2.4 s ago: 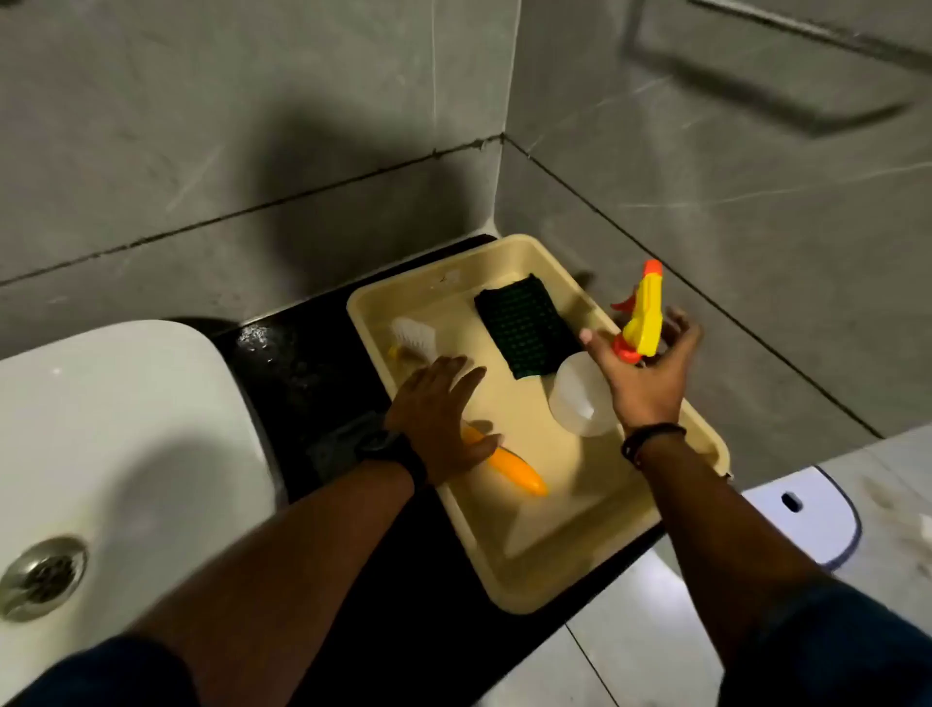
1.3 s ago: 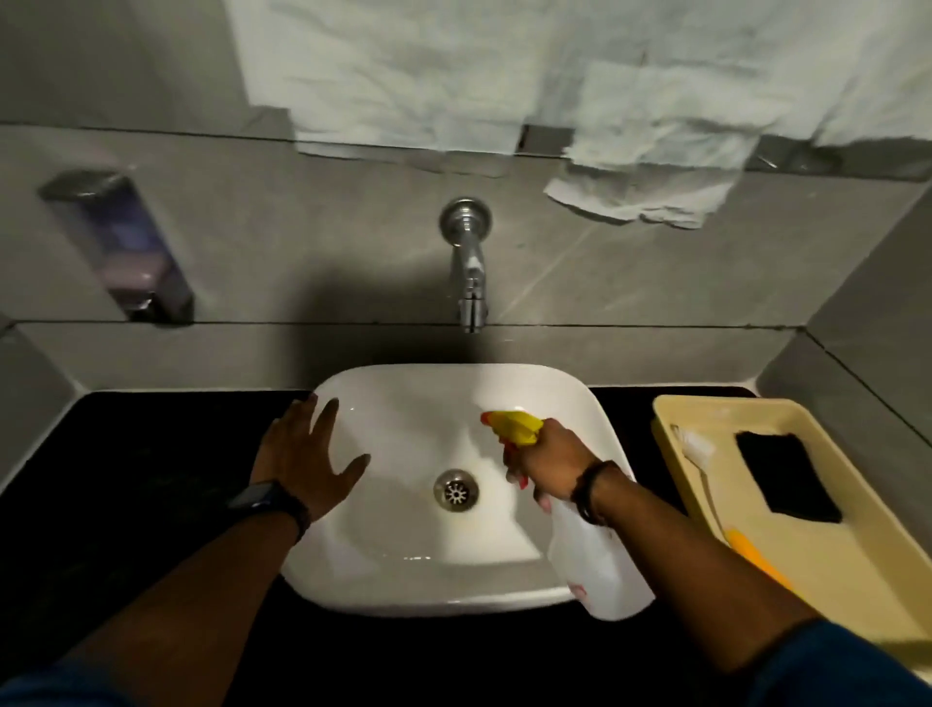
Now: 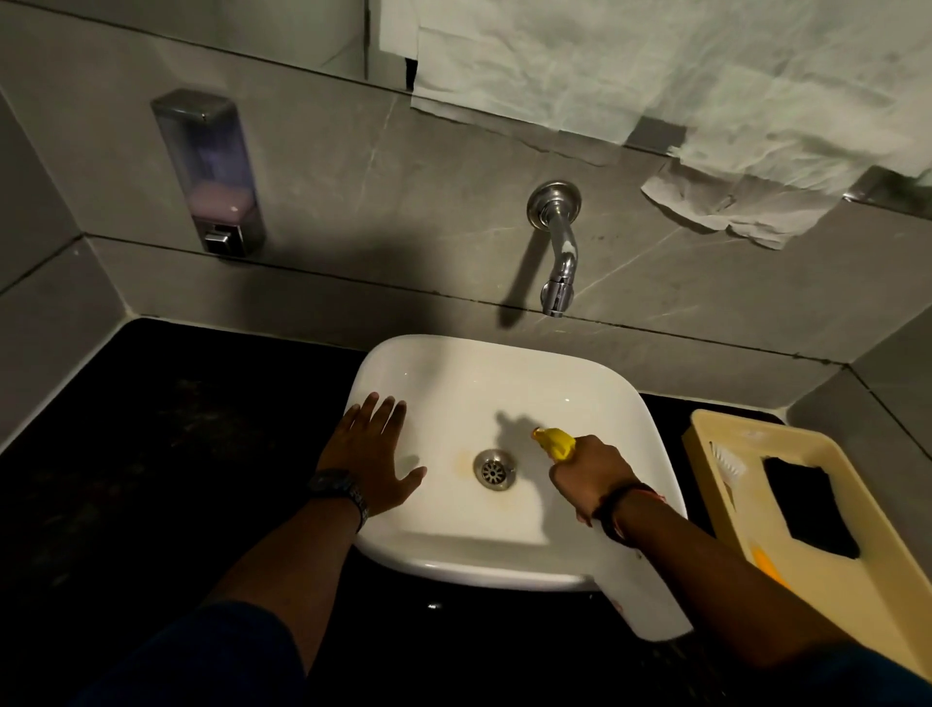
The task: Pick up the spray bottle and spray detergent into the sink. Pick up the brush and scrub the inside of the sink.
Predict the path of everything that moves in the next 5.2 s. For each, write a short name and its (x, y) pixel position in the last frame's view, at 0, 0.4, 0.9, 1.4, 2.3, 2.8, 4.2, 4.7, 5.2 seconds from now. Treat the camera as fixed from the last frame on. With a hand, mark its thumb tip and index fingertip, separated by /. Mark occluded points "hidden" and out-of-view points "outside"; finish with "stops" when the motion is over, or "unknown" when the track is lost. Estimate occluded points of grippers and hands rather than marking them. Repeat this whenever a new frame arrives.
clear spray bottle with yellow and red trigger: (612, 542) (652, 536) (887, 562) (875, 574) (884, 578) stops
white scrub brush with orange handle: (743, 525) (743, 525) (743, 525) (743, 525) (811, 475) (502, 480) (598, 495) (463, 478) (528, 513)
left hand: (423, 461)/(400, 395) (456, 465)/(431, 407) (782, 528)/(755, 488) (786, 555)/(770, 492) (682, 455)/(656, 410) (416, 427)/(373, 378) (403, 426)/(389, 386) stops
right hand: (564, 475)/(561, 483) (614, 459)/(598, 455) outside (927, 527)/outside (806, 483)/(812, 531) (525, 477)/(552, 495) (604, 501)/(635, 534) (484, 477)/(503, 495) (555, 515)/(593, 537)

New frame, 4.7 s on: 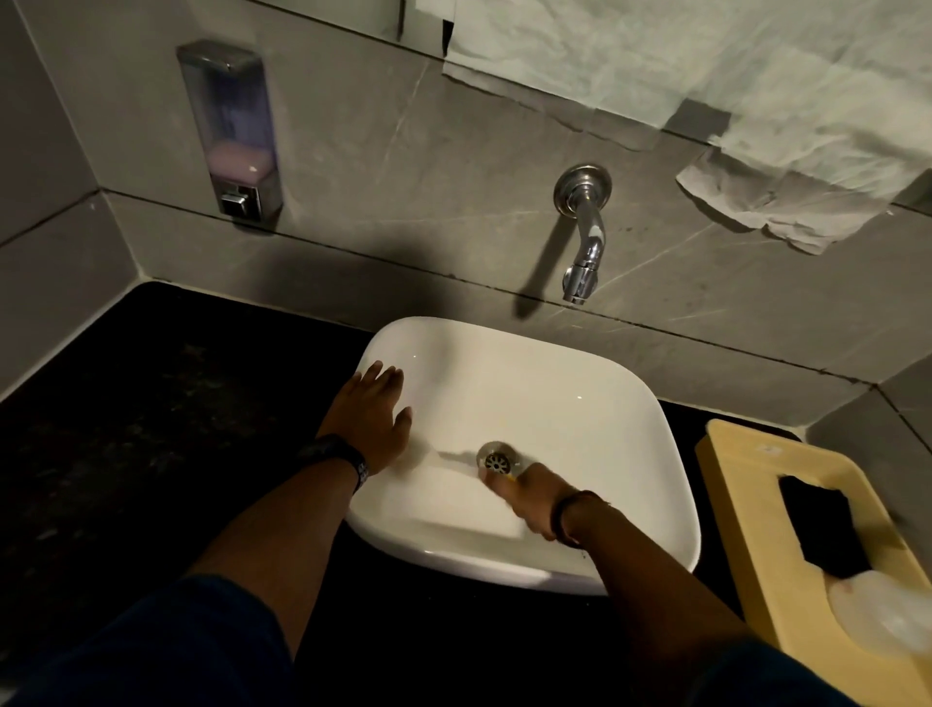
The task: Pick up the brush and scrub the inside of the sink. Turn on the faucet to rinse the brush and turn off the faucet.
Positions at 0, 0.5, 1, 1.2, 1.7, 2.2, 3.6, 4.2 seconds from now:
white scrub brush with orange handle: (466, 466) (532, 508) (600, 464) (552, 532) (558, 458) (564, 444) (644, 358) (675, 366)
left hand: (406, 405)/(397, 366) (406, 407)/(397, 367) (409, 409)/(398, 367) (407, 409)/(398, 366) (407, 408)/(399, 365) (408, 407)/(398, 366) (597, 272)/(590, 262) (596, 273)/(587, 268)
right hand: (489, 466)/(506, 487) (561, 512)/(598, 539) (608, 475)/(642, 503) (577, 520)/(614, 548) (563, 465)/(602, 480) (572, 453)/(607, 483) (677, 357)/(720, 388) (686, 344)/(733, 396)

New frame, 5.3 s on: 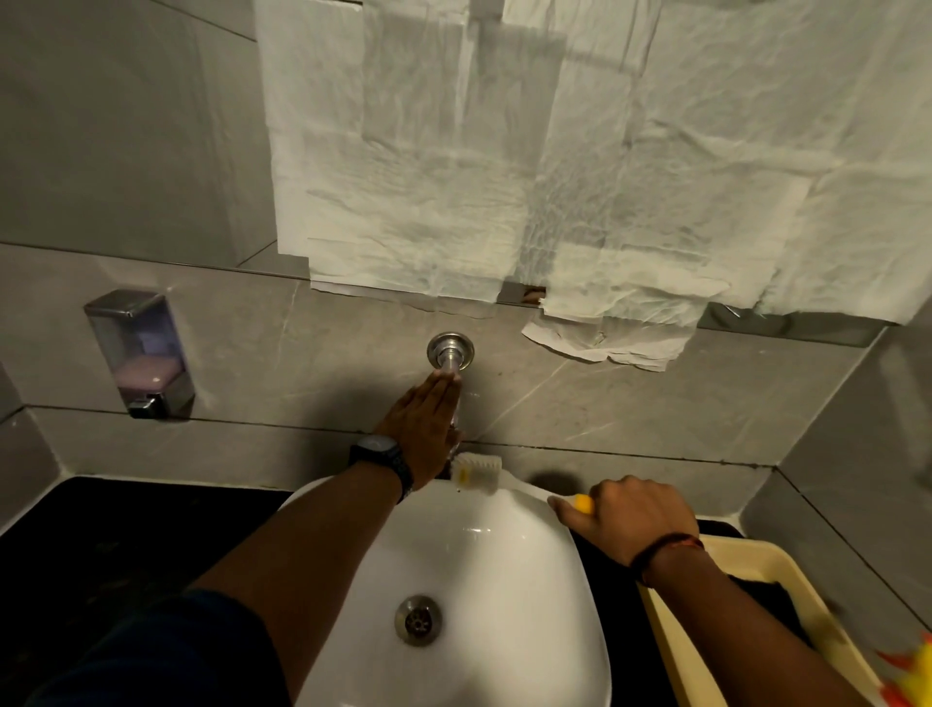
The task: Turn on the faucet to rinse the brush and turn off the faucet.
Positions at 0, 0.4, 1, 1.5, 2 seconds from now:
white scrub brush with orange handle: (539, 494) (553, 487) (591, 489) (729, 644) (711, 677)
left hand: (460, 425)/(455, 372) (459, 424)/(454, 371) (472, 432)/(467, 380) (680, 609)/(668, 571) outside/(709, 641)
right hand: (552, 499)/(603, 516) (568, 494)/(629, 511) (606, 502)/(656, 541) (745, 682)/(756, 690) outside

